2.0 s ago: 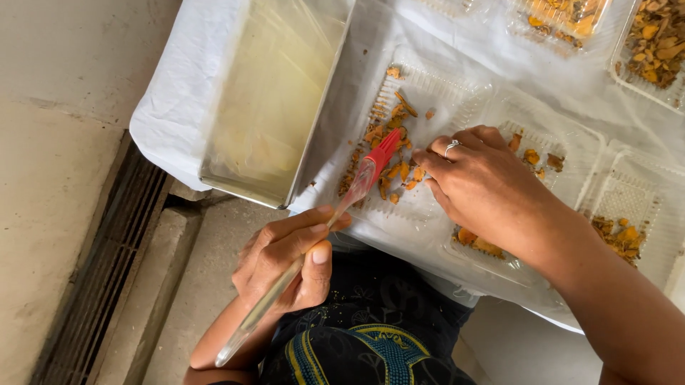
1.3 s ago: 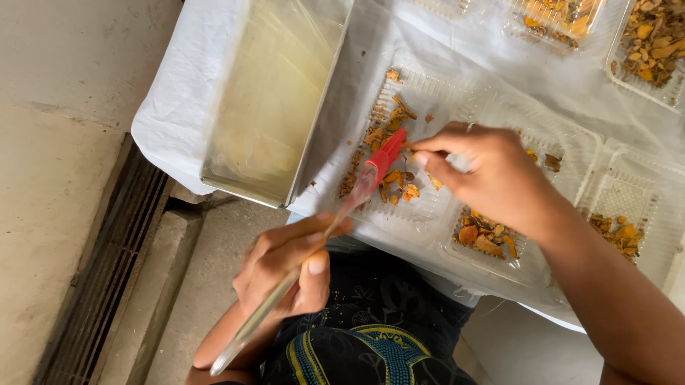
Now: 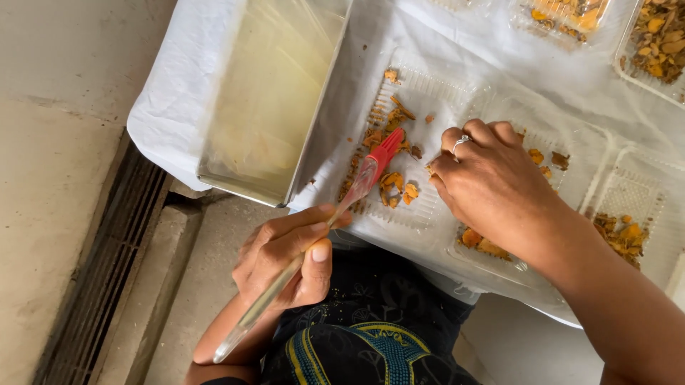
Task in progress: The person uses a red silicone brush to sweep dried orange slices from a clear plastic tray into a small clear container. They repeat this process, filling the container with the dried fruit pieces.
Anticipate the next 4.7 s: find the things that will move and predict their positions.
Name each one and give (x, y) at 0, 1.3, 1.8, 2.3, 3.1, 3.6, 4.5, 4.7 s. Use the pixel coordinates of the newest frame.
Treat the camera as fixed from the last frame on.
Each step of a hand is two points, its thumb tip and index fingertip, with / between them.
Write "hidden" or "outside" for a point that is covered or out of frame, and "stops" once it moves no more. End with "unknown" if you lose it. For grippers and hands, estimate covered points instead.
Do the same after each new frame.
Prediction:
red silicone brush with clear handle: (341, 207) (352, 203) (348, 211) (393, 223) (341, 211) (367, 220) (330, 206) (335, 210)
left hand: (323, 245)/(321, 233) (333, 248)/(332, 230) (324, 256)/(325, 239) (380, 275)/(376, 253) (322, 260)/(321, 242) (347, 271)/(343, 255) (303, 263)/(299, 243) (310, 263)/(309, 243)
right hand: (439, 181)/(455, 182) (472, 188)/(484, 181) (427, 168)/(428, 168) (459, 155)/(459, 148) (434, 152)/(440, 162) (463, 163)/(449, 152) (421, 156)/(423, 149) (433, 152)/(439, 155)

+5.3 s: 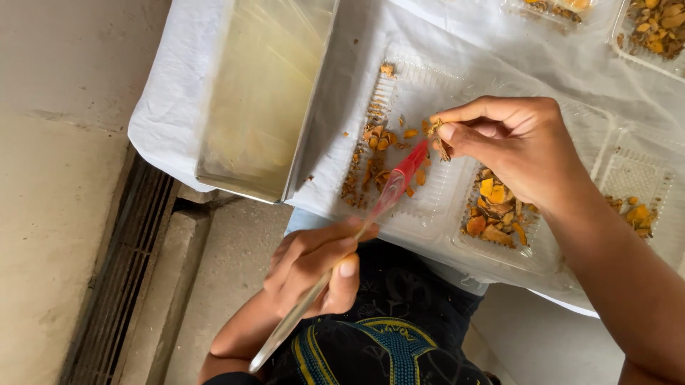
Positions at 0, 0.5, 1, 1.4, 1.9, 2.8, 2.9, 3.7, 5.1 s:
red silicone brush with clear handle: (367, 224) (333, 203) (315, 203) (316, 203) (320, 206) (329, 199) (334, 197) (334, 201) (306, 198)
pinch of dried orange slices: hidden hidden (388, 180) (399, 168) (415, 157) (536, 161) hidden hidden hidden
left hand: (351, 260)/(349, 244) (314, 248)/(313, 232) (292, 252)/(293, 234) (296, 249)/(296, 232) (293, 256)/(293, 237) (311, 240)/(309, 226) (314, 240)/(313, 225) (313, 242)/(314, 227) (280, 266)/(269, 246)
right hand: (442, 135)/(435, 120) (520, 175)/(519, 145) (402, 183)/(397, 173) (403, 182)/(402, 156) (411, 169)/(415, 157) (548, 170)/(543, 153) (546, 159)/(545, 142) (426, 158)/(432, 161) (393, 205)/(374, 137)

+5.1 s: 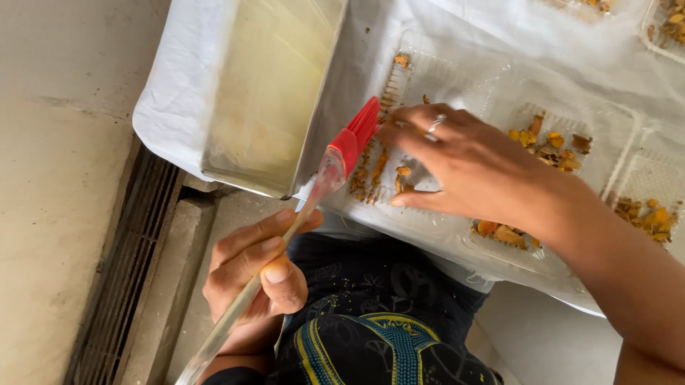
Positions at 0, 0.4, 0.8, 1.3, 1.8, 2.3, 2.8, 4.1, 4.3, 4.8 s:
red silicone brush with clear handle: (315, 197) (317, 199) (331, 202) (336, 210) (372, 229) (342, 203) (322, 202) (383, 223) (389, 216) (351, 210)
pinch of dried orange slices: hidden (420, 162) (424, 150) (424, 140) (455, 138) (538, 177) hidden hidden hidden hidden
pinch of dried orange slices: hidden hidden hidden hidden hidden hidden (413, 132) (476, 129) (489, 140) (549, 163)
left hand: (287, 266)/(276, 246) (289, 259)/(286, 238) (301, 261)/(298, 243) (308, 263)/(308, 245) (341, 280)/(343, 260) (311, 256)/(311, 237) (290, 256)/(288, 237) (348, 282)/(349, 257) (362, 260)/(364, 241) (324, 259)/(325, 238)
right hand: (402, 203)/(385, 132) (414, 172)/(424, 152) (420, 168)/(433, 126) (439, 150)/(430, 144) (466, 149)/(457, 128) (547, 203)/(544, 172) (450, 118)/(450, 132) (489, 133)/(482, 118) (501, 148)/(488, 132) (569, 165)/(554, 158)

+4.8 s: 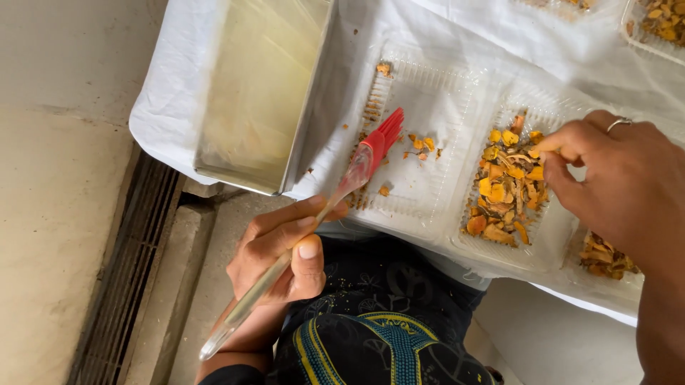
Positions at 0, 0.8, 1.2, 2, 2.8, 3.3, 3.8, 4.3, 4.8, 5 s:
red silicone brush with clear handle: (336, 197) (316, 197) (316, 196) (358, 212) (349, 204) (337, 196) (336, 188) (326, 192) stops
left hand: (310, 245)/(311, 224) (286, 243)/(290, 226) (284, 242)/(287, 225) (328, 274)/(324, 252) (329, 236)/(328, 227) (327, 217)/(330, 203) (322, 208)/(326, 199) (313, 217)/(316, 205) (309, 216)/(310, 207) (301, 226)/(298, 213)
right hand: (555, 154)/(541, 148) (429, 178)/(405, 163) (403, 197)/(410, 129) (456, 144)/(450, 112) (557, 169)/(531, 147) (409, 75)/(397, 57) (439, 138)/(430, 140) (416, 155)/(417, 166) (418, 163)/(418, 165) (429, 152)/(416, 138)

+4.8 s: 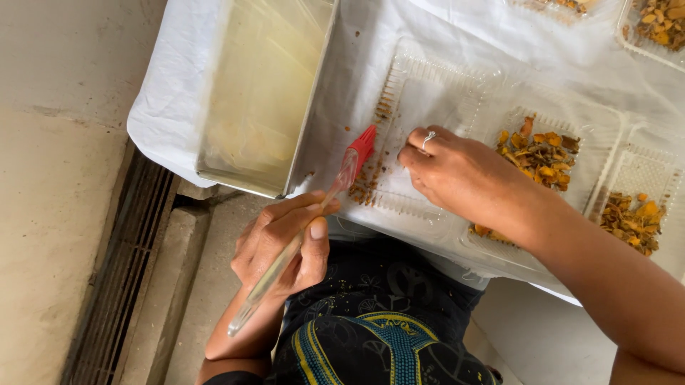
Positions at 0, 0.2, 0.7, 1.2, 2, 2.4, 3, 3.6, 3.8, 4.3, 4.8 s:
red silicone brush with clear handle: (330, 197) (332, 200) (393, 216) (379, 198) (386, 146) (380, 132) (377, 138) stops
small clear plastic bag: hidden hidden hidden hidden hidden hidden hidden (173, 33) (211, 49) (507, 165) (640, 224)
pinch of dried orange slices: hidden (429, 143) (469, 150) hidden hidden hidden hidden hidden hidden hidden hidden
left hand: (318, 221)/(319, 212) (311, 231)/(308, 218) (372, 262)/(371, 242) (364, 242)/(362, 223) (393, 187)/(404, 171) (356, 187)/(400, 146) (236, 91)/(236, 60) (215, 67)/(206, 92) (167, 80)/(186, 118) (392, 236)/(379, 222) (548, 245)/(567, 241)
right hand: (420, 167)/(421, 168) (434, 156)/(420, 143) (476, 155)/(468, 129) (547, 214)/(549, 173) (457, 230)/(456, 210) (468, 246)/(473, 218) (528, 259)/(537, 242) (555, 241)/(565, 239) (555, 240)/(562, 235) (577, 222)/(597, 216) (647, 314)/outside

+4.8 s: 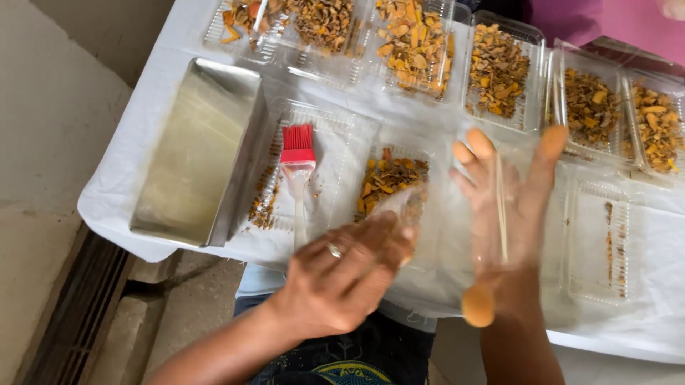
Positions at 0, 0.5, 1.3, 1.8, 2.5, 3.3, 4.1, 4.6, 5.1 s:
small clear plastic bag: (455, 219) (456, 196) (488, 197) (453, 212) (449, 211) (436, 210) (512, 199) (484, 193) (473, 196)
handful of dried orange slices: hidden hidden hidden hidden (407, 201) (417, 198) (496, 198) (487, 194) (476, 198)
left hand: (396, 240)/(403, 233) (414, 226)/(417, 184) (387, 195)/(401, 170) (384, 203)/(399, 194) (375, 189)/(388, 199) (407, 188)/(415, 190) (397, 174)/(409, 161) (386, 214)/(401, 194) (376, 199)/(395, 193)
right hand: (482, 287)/(560, 143) (404, 199)/(505, 147) (460, 236)/(473, 160) (435, 252)/(440, 179) (430, 247)/(442, 173) (409, 240)/(436, 166) (459, 240)/(526, 156) (436, 224)/(498, 145) (432, 228)/(483, 150)

